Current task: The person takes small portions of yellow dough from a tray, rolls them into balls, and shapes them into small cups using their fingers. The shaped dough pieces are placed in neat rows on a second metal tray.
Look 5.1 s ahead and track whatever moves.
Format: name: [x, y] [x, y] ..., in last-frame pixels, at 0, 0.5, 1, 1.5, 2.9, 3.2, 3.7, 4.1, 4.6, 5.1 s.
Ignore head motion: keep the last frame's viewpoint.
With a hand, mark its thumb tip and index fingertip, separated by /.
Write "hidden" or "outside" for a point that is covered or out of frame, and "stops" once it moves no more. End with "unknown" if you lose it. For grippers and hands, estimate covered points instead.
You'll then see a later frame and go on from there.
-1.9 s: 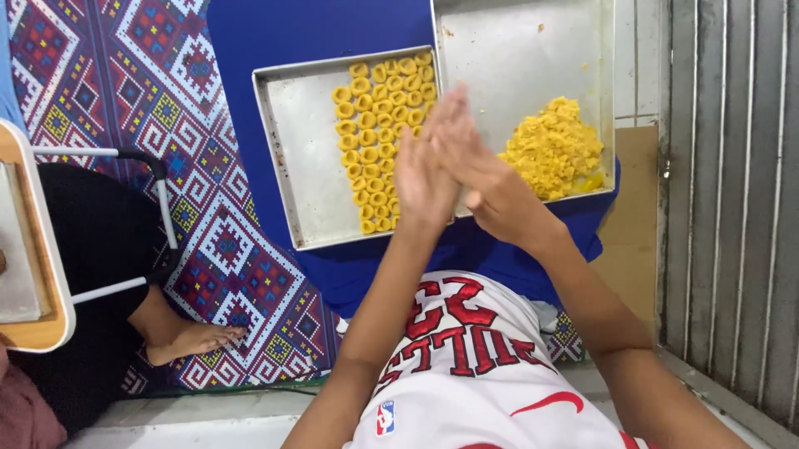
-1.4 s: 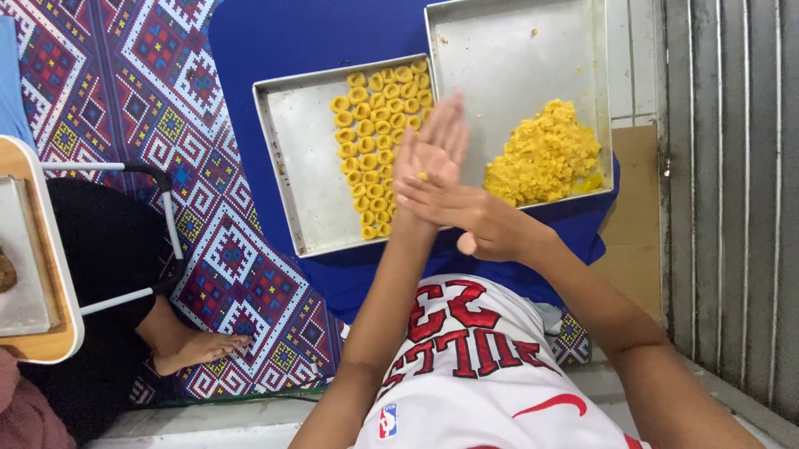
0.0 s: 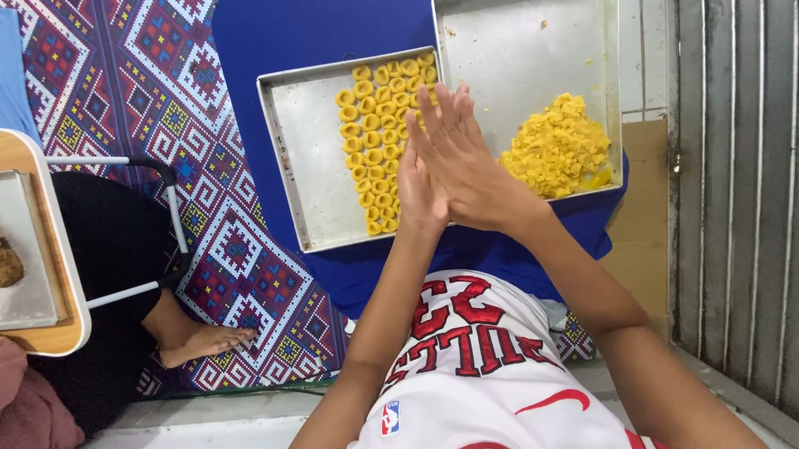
small yellow dough cup: hidden hidden [430, 169] [431, 165] [431, 170] [432, 169] [436, 166] [432, 164] [423, 147] [410, 155]
left hand: [413, 119]/[441, 92] [419, 125]/[452, 101] [406, 123]/[436, 94] [397, 132]/[428, 131] [396, 132]/[430, 112] [393, 125]/[435, 90] [378, 134]/[419, 87] [368, 139]/[411, 90] [367, 139]/[402, 98] [359, 135]/[401, 91]
right hand: [424, 227]/[401, 116] [397, 220]/[398, 120] [453, 222]/[433, 159] [439, 226]/[430, 168] [447, 215]/[447, 174] [445, 186]/[448, 145] [433, 178]/[439, 150] [425, 170]/[434, 157] [421, 156]/[417, 136] [412, 173]/[412, 152]

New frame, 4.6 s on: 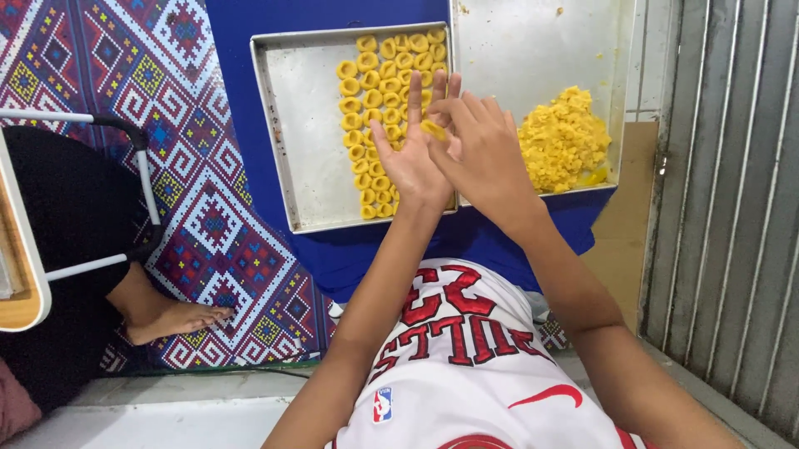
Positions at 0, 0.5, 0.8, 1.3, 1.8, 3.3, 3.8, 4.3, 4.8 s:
left hand: [372, 117]/[414, 75] [364, 111]/[413, 68] [382, 104]/[418, 68] [395, 103]/[416, 63] [401, 104]/[428, 66] [364, 106]/[416, 57] [361, 104]/[412, 55] [361, 104]/[414, 56] [372, 106]/[417, 65]
right hand: [432, 140]/[431, 118] [423, 157]/[424, 135] [424, 157]/[423, 140] [436, 181]/[438, 150] [444, 175]/[441, 141] [421, 145]/[426, 125] [421, 144]/[425, 119] [439, 142]/[430, 125] [431, 139]/[422, 129]

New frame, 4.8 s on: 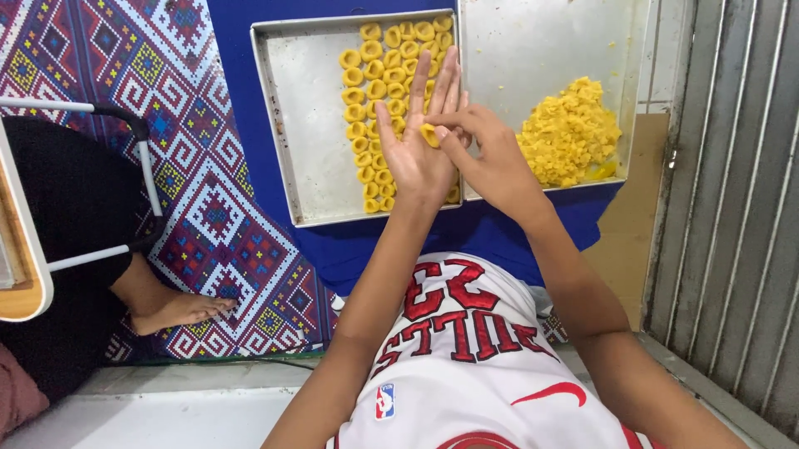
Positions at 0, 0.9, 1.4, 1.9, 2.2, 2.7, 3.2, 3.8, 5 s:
small yellow dough cup: [429, 135] [430, 136] [411, 79] [345, 36] [345, 39] stops
left hand: [377, 99]/[423, 55] [383, 105]/[427, 72] [369, 128]/[401, 95] [388, 136]/[421, 108] [389, 135]/[421, 108] [388, 135]/[420, 109] [387, 135]/[420, 110] [379, 126]/[409, 102] [389, 121]/[416, 105]
right hand: [438, 133]/[428, 122] [431, 141]/[426, 130] [413, 82]/[404, 73] [343, 32]/[343, 26] [341, 32]/[343, 23] [372, 20]/[368, 21] [373, 47]/[362, 46] [449, 27]/[427, 18] [583, 97]/[585, 91]

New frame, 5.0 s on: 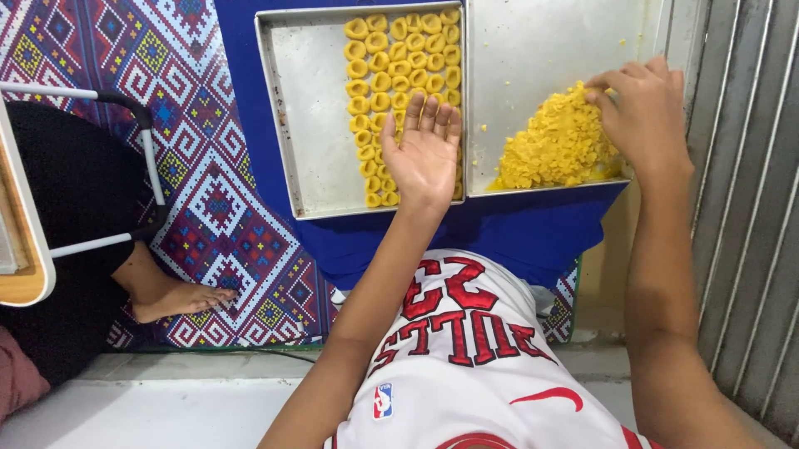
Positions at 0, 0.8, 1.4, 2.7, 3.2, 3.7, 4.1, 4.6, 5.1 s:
small yellow dough lump: hidden hidden [560, 122] [393, 150] [402, 146] [402, 146] [402, 147] [401, 145] [453, 154]
left hand: [390, 114]/[418, 99] [409, 118]/[437, 105] [434, 85]/[462, 60] [368, 119]/[383, 88] [379, 112]/[400, 82] [380, 114]/[399, 84] [380, 115]/[398, 86] [380, 115]/[397, 84] [442, 119]/[467, 94]
right hand: [588, 94]/[591, 88] [587, 98]/[587, 93] [563, 116]/[562, 115] [611, 141]/[605, 119] [598, 103]/[599, 91] [601, 108]/[602, 100] [601, 115]/[607, 95] [605, 125]/[608, 119] [503, 169]/[513, 152]

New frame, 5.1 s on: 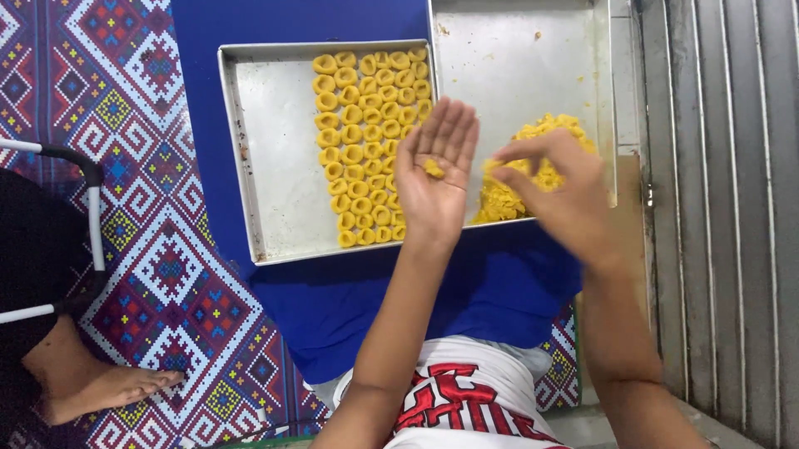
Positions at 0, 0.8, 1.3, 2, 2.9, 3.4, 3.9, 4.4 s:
small yellow dough lump: [432, 168] [417, 164] [412, 164] [422, 165] [441, 179] [436, 174] hidden hidden
left hand: [418, 131]/[442, 103] [389, 127]/[406, 100] [373, 123]/[408, 98] [399, 128]/[426, 101] [430, 129]/[468, 104] [406, 131]/[442, 91] [420, 125]/[458, 88] [397, 123]/[434, 87]
right hand: [490, 173]/[499, 151] [600, 124]/[596, 101] [574, 129]/[578, 126] [536, 135]/[542, 129] [453, 170]/[438, 173] [432, 218]/[435, 156] [432, 236]/[416, 158] [476, 262]/[414, 199]

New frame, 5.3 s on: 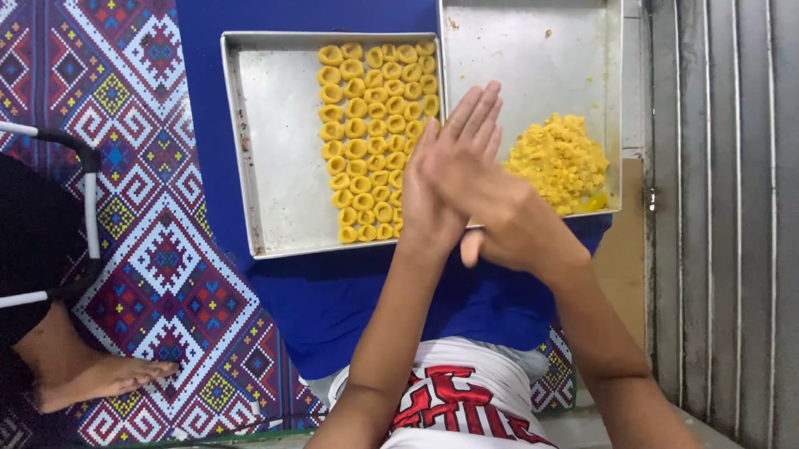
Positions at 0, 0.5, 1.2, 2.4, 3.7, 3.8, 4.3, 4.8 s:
small yellow dough lump: hidden hidden [452, 152] hidden [446, 182] [446, 182] stops
left hand: [436, 119]/[482, 87] [429, 115]/[473, 85] [429, 118]/[472, 84] [427, 119]/[466, 83] [433, 120]/[472, 89] [424, 123]/[475, 85] [422, 124]/[438, 80] [408, 120]/[461, 81]
right hand: [455, 261]/[436, 169] [501, 268]/[445, 183] [502, 252]/[462, 151] [484, 269]/[448, 179] [469, 247]/[431, 120] [445, 252]/[412, 125] [450, 246]/[427, 111] [486, 266]/[447, 174]

